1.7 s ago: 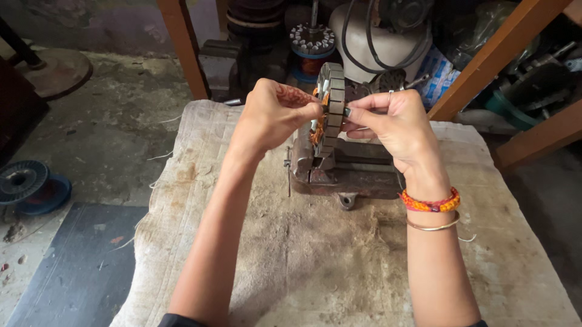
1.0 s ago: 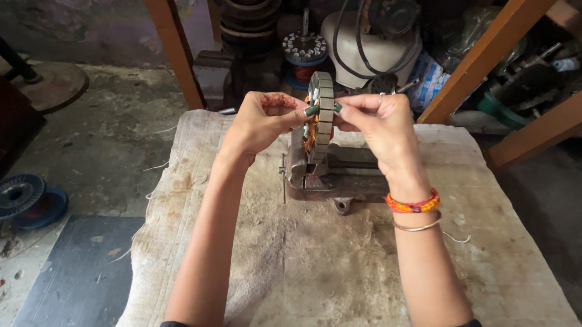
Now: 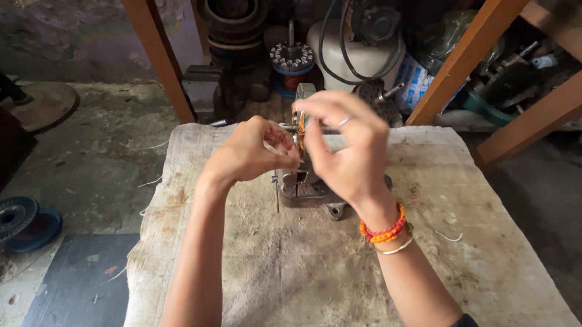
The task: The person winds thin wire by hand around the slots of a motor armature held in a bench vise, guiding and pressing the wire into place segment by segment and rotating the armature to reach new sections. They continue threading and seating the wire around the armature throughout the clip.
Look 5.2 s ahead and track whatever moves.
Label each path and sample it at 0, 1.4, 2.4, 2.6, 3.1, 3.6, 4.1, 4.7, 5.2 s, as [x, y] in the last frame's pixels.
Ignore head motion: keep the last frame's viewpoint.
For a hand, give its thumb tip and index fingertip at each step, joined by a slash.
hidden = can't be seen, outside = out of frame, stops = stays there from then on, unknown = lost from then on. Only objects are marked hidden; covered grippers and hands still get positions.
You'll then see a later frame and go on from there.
slotted motor armature with copper coils: [304, 127] [304, 127] [309, 126] [309, 126] [305, 115] stops
thin copper wire strand: [299, 158] [294, 104] [282, 121] [276, 135] [284, 170] [271, 162] [267, 162] [271, 145] [297, 108]
left hand: [296, 164]/[286, 151] [286, 109]/[288, 113] [266, 134]/[270, 132] [258, 148]/[260, 142] [268, 175]/[276, 172] [261, 169]/[271, 166] [256, 165]/[263, 162] [261, 153]/[270, 152] [291, 112]/[297, 116]
right hand: [315, 118]/[302, 105] [337, 118]/[332, 101] [332, 111]/[331, 101] [332, 107]/[333, 98] [303, 137]/[280, 134] [284, 163]/[262, 144] [279, 161]/[260, 148] [292, 162]/[271, 145] [337, 119]/[333, 102]

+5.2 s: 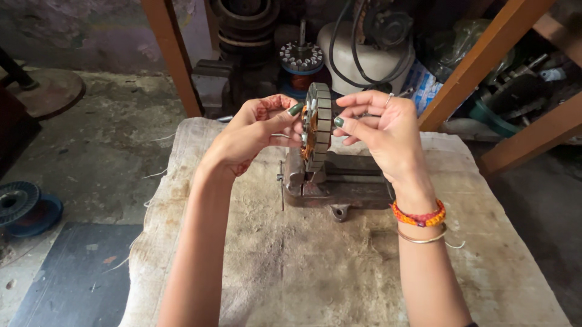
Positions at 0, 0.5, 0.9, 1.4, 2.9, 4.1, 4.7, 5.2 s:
thin copper wire strand: [305, 108] [308, 112] [298, 118] [282, 159] [310, 105] [294, 166] [307, 144] [304, 144]
left hand: [298, 111]/[304, 116] [303, 116]/[307, 118] [288, 127]/[293, 126] [268, 167]/[271, 163] [301, 112]/[305, 108] [279, 170]/[283, 164] [288, 150]/[298, 142] [286, 151]/[295, 140]
right hand: [344, 121]/[340, 104] [340, 116]/[337, 102] [338, 112]/[336, 97] [302, 140]/[281, 124] [340, 115]/[341, 96] [306, 142]/[280, 118] [334, 141]/[328, 93] [317, 145]/[308, 105]

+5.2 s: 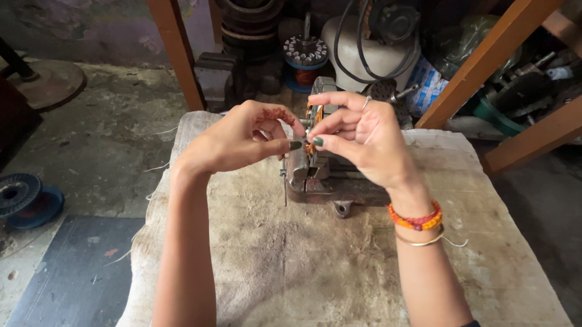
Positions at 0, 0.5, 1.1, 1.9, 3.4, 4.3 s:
thin copper wire strand: [306, 140] [312, 138] [315, 117] [320, 102] [300, 150] [320, 160]
left hand: [289, 147]/[298, 135] [294, 148]/[301, 136] [302, 125]/[305, 116] [310, 106]/[313, 95] [285, 154]/[292, 147] [305, 175]/[323, 169]
right hand: [320, 141]/[312, 100] [331, 137]/[324, 102] [348, 117]/[349, 91] [346, 114]/[350, 93] [338, 118]/[324, 104] [327, 137]/[318, 97]

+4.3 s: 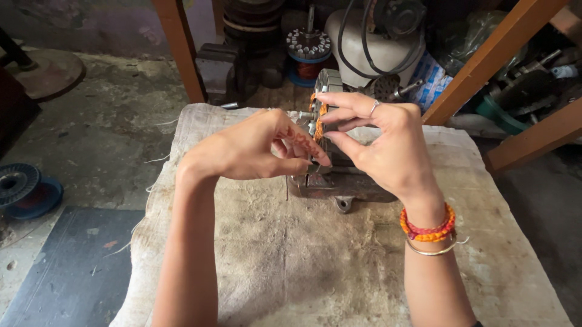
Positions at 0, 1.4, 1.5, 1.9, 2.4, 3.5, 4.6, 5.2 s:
thin copper wire strand: [322, 154] [333, 114] [333, 114] [345, 111] [348, 91] [352, 102] [360, 130] [349, 122]
left hand: [307, 169]/[325, 164] [313, 113]/[315, 99] [315, 114]/[316, 98] [316, 114]/[317, 97] [336, 93]/[326, 83] [356, 108]/[345, 117] [356, 158]/[354, 144] [341, 140]/[350, 141]
right hand: [330, 132]/[321, 90] [349, 117]/[350, 84] [349, 118]/[350, 85] [355, 107]/[358, 85] [352, 96]/[361, 80] [347, 98]/[352, 84] [354, 96]/[360, 83] [349, 102]/[351, 89]

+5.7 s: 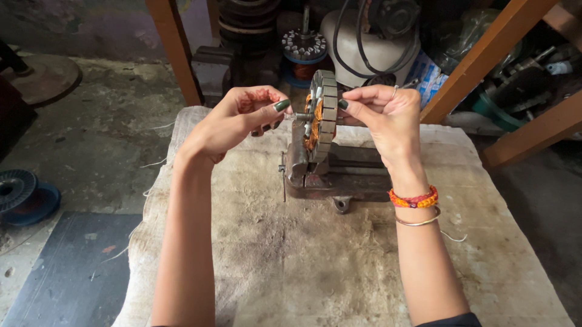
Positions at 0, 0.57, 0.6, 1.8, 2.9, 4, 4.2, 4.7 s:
thin copper wire strand: [297, 105] [289, 152] [290, 155] [308, 184] [315, 194] hidden hidden [305, 97]
left hand: [284, 109]/[289, 115] [274, 168]/[281, 169] [278, 170]/[285, 170] [306, 195]/[315, 187] [307, 195]/[313, 190] [297, 199]/[302, 195] [250, 151]/[258, 153] [296, 97]/[301, 93]
right hand: [346, 102]/[345, 94] [347, 103]/[342, 93] [347, 103]/[342, 93] [312, 172]/[310, 145] [356, 98]/[344, 121] [346, 102]/[330, 109] [347, 98]/[335, 110] [358, 87]/[340, 98]

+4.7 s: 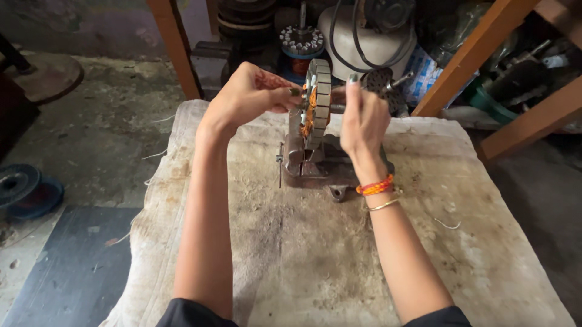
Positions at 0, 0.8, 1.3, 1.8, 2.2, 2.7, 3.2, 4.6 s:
thin copper wire strand: [303, 92] [318, 101] [320, 103] [320, 101] [324, 94] [326, 105] [323, 110] [327, 98]
left hand: [294, 91]/[299, 88] [311, 102]/[303, 98] [315, 101]/[306, 102] [313, 101]/[303, 105] [301, 98]/[298, 99] [311, 108]/[299, 104] [307, 113]/[303, 109] [309, 99]/[308, 105]
right hand: [356, 81]/[338, 94] [345, 99]/[338, 90] [338, 100]/[335, 93] [342, 98]/[337, 92] [356, 97]/[349, 90] [340, 104]/[337, 101] [343, 112]/[336, 108] [349, 108]/[341, 105]

